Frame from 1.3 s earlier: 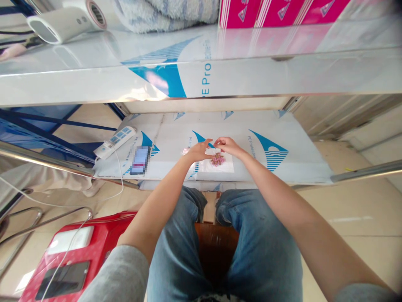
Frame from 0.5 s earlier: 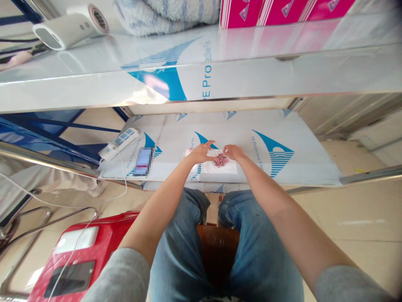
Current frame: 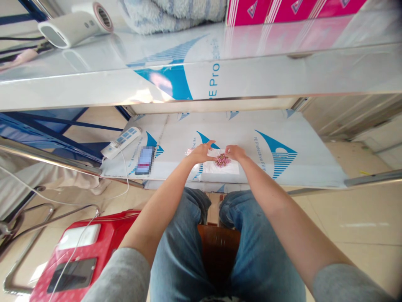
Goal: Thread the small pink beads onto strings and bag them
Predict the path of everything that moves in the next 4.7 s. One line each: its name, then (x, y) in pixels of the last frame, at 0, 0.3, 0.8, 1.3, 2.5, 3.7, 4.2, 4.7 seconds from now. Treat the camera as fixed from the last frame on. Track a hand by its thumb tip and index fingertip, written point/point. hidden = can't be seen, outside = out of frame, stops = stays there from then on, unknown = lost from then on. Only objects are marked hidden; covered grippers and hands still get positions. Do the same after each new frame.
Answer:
right hand: (226, 154)/(226, 154) (222, 148)/(221, 148) (220, 149)/(217, 149) (226, 152)/(225, 152) (223, 153)/(225, 152) (224, 151)/(226, 150) (219, 147)/(218, 149) (222, 150)/(222, 149)

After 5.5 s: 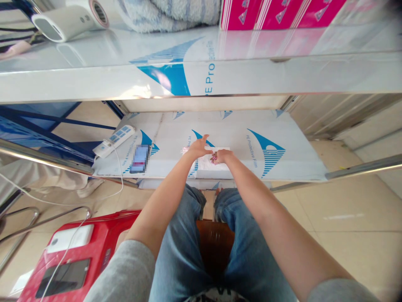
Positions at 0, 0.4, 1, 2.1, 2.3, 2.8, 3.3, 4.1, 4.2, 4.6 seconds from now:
left hand: (212, 152)/(208, 136) (212, 153)/(210, 136) (216, 154)/(214, 136) (217, 150)/(214, 132) (216, 149)/(214, 131) (215, 147)/(213, 133) (218, 146)/(213, 139) (211, 146)/(209, 148) stops
right hand: (213, 163)/(217, 158) (212, 161)/(216, 158) (213, 162)/(215, 159) (213, 144)/(215, 146) (213, 144)/(215, 147) (212, 144)/(218, 148) (216, 149)/(216, 149) (222, 147)/(221, 148) stops

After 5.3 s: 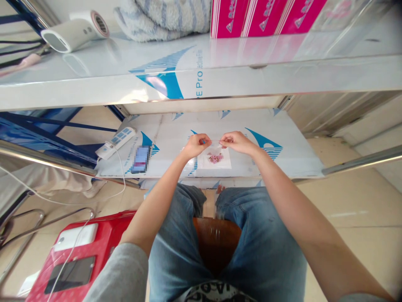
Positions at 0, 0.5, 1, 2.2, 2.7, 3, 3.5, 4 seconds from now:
small clear plastic bag: (215, 148) (217, 153) (214, 157) (214, 156) (217, 163) (218, 164) (213, 169) (215, 173)
left hand: (211, 143)/(209, 145) (213, 145)/(212, 147) (213, 146)/(212, 147) (213, 147)/(212, 147) (208, 153)/(209, 156) (211, 154)/(211, 154) (208, 157)/(209, 160) (210, 157)/(210, 158)
right hand: (219, 144)/(219, 146) (219, 144)/(218, 144) (216, 147)/(216, 146) (215, 147)/(215, 147) (216, 154)/(214, 152) (214, 153)/(214, 155) (213, 159)/(212, 161) (217, 158)/(216, 156)

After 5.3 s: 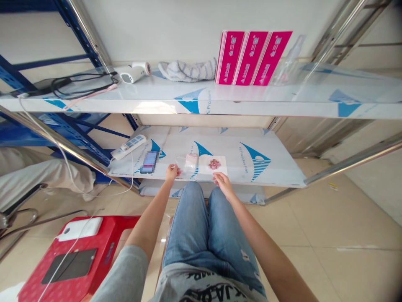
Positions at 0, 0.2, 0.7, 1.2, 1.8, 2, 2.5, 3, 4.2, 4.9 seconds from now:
left hand: (177, 164)/(177, 166) (176, 169)/(174, 166) (185, 170)/(183, 169) (202, 241)/(202, 234) (199, 278)/(200, 274) (199, 246)/(199, 253) (190, 185)/(189, 182) (186, 170)/(184, 169) (199, 173)/(196, 173) (215, 181)/(209, 169)
right hand: (214, 173)/(213, 175) (215, 178)/(214, 179) (213, 184)/(212, 184) (214, 214)/(211, 215) (216, 275)/(219, 278) (223, 228)/(219, 231) (211, 223)/(209, 223) (214, 220)/(211, 219) (214, 176)/(211, 176) (212, 175)/(212, 176)

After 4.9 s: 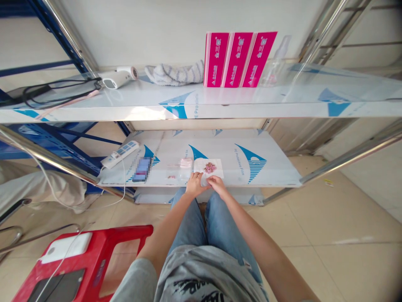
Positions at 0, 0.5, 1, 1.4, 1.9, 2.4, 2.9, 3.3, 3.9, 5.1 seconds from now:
left hand: (210, 187)/(205, 174) (207, 187)/(201, 175) (202, 187)/(195, 177) (204, 185)/(197, 175) (207, 183)/(199, 174) stops
right hand: (207, 180)/(207, 181) (206, 176)/(205, 179) (205, 187)/(205, 180) (205, 191)/(205, 183) (213, 181)/(213, 179) (212, 179)/(211, 178) (208, 177)/(207, 178) (211, 179)/(211, 180) (210, 178)/(211, 178) (210, 175)/(209, 177)

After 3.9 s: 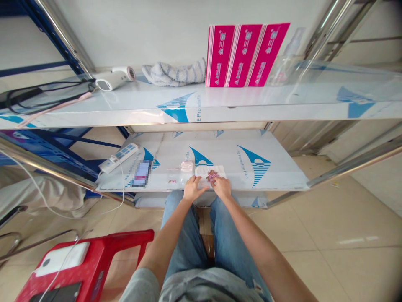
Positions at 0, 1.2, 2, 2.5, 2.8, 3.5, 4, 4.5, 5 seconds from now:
right hand: (212, 182)/(213, 182) (212, 179)/(212, 181) (212, 182)/(211, 181) (210, 180)/(209, 181) (212, 180)/(210, 179) (209, 181)/(210, 182) (210, 180)/(209, 181) (215, 177)/(214, 177) (218, 176)/(218, 176)

